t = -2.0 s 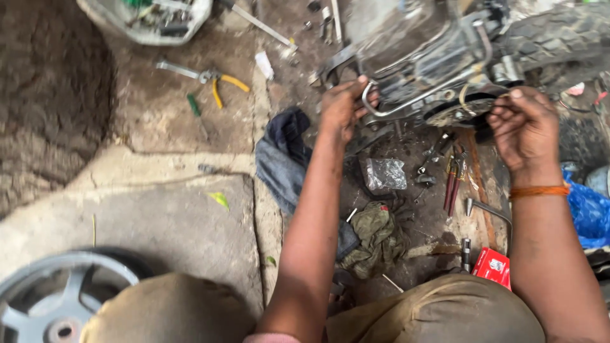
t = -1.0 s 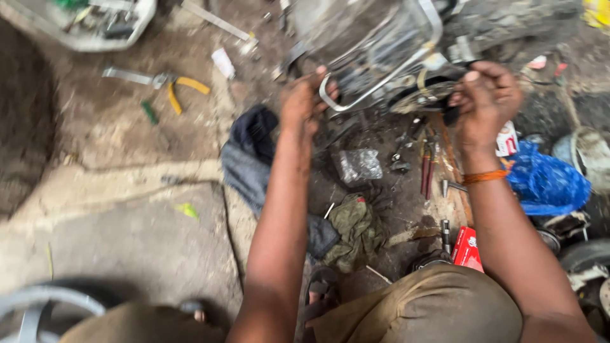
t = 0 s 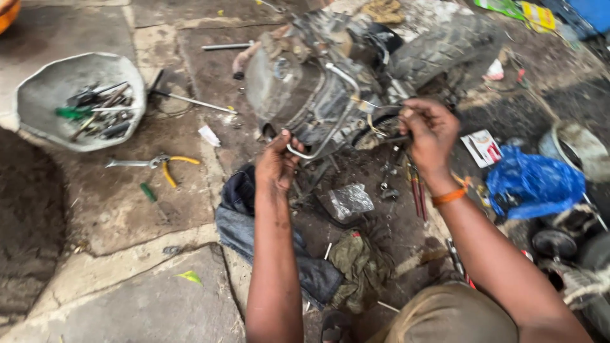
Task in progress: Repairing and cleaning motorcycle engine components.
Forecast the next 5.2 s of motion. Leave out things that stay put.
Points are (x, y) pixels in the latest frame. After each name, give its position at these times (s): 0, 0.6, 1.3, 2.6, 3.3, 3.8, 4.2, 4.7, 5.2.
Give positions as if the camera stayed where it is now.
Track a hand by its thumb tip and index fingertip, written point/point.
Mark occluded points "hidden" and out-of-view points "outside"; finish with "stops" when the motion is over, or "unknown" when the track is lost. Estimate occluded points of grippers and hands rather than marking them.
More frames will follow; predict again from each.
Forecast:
bent chrome pipe with bracket: (343, 114) (337, 111) (321, 123) (319, 113) (324, 112) (319, 83) (305, 84) (319, 118) (315, 121)
left hand: (286, 133)/(289, 134) (281, 129)/(285, 129) (270, 123)/(276, 121) (277, 125)/(277, 129) (279, 122)/(284, 125) (287, 112)/(298, 110) (272, 120)/(281, 115) (278, 131)/(283, 133) (273, 132)/(276, 135)
right hand: (409, 111)/(409, 103) (411, 110)/(406, 100) (387, 122)/(378, 118) (324, 100)/(331, 100) (334, 102)/(342, 99) (337, 87)/(340, 87) (331, 97)/(340, 91) (337, 111)/(341, 108) (326, 114)/(334, 109)

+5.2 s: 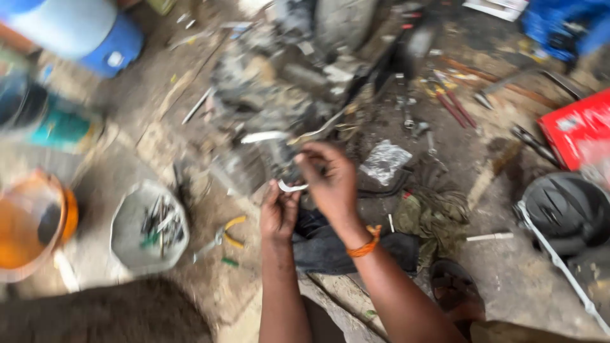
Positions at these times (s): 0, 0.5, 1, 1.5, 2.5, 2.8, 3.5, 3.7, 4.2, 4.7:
bent chrome pipe with bracket: (297, 154) (314, 145) (312, 142) (315, 139) (329, 136) (328, 138) (349, 204) (393, 209) (377, 184) (377, 184)
dark blue denim cloth: (329, 246) (329, 246) (329, 246) (329, 246) (329, 246) (329, 246) (329, 246) (329, 246) (342, 242) (378, 248)
left hand: (272, 182)/(276, 181) (276, 177)/(286, 176) (278, 172)/(285, 170) (283, 170)/(289, 168) (295, 171)/(299, 164) (293, 174)/(294, 164) (330, 202)/(328, 196) (337, 214)/(327, 201) (341, 207)/(331, 203) (400, 227)/(395, 192)
right hand: (300, 158)/(304, 147) (311, 171)/(316, 157) (310, 164)/(315, 153) (313, 165)/(317, 152) (324, 162)/(330, 145) (325, 161)/(330, 144) (360, 194)/(365, 189) (386, 212)/(389, 211) (365, 243)/(372, 230) (423, 221)/(421, 199)

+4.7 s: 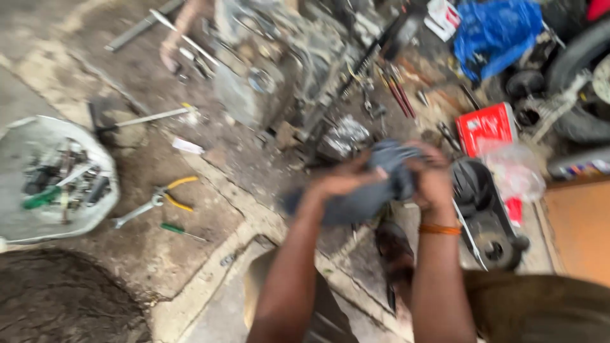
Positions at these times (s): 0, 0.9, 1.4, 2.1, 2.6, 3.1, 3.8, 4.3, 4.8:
dark blue denim cloth: (367, 189) (360, 194) (395, 181) (333, 212) (353, 235) (362, 231) (355, 216) stops
handful of dark bolts: hidden hidden hidden hidden (431, 166) (429, 168) (433, 170) (396, 199) (401, 191)
left hand: (382, 173)/(368, 149) (413, 175)/(389, 151) (386, 164)/(369, 166) (342, 173)/(329, 176) (365, 229)/(355, 216) (363, 222)/(357, 211) (402, 216)/(391, 216) (398, 182)/(404, 190) (396, 174)/(407, 181)
right hand: (401, 168)/(400, 149) (386, 176)/(377, 168) (410, 148)/(403, 166) (451, 149)/(450, 139) (437, 168)/(436, 160) (433, 178)/(429, 165) (434, 175)/(432, 166) (441, 162)/(435, 154) (436, 160)/(434, 155)

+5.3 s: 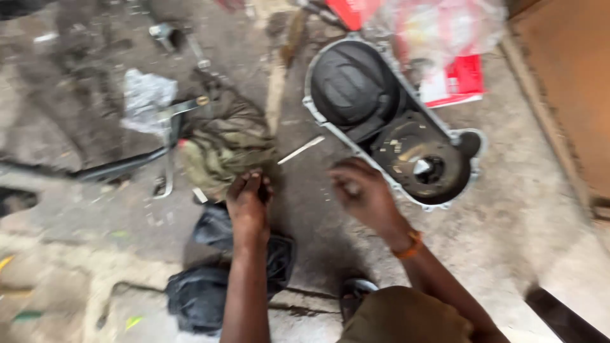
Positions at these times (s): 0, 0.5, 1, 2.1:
black oblong engine side cover: (391, 124) (391, 124) (391, 124) (404, 113)
left hand: (256, 176)/(261, 171) (218, 151)/(213, 141) (200, 173)/(165, 157) (368, 170)/(363, 161)
right hand: (335, 183)/(328, 172) (328, 202)/(320, 193) (369, 182)/(362, 173) (499, 174)/(474, 186)

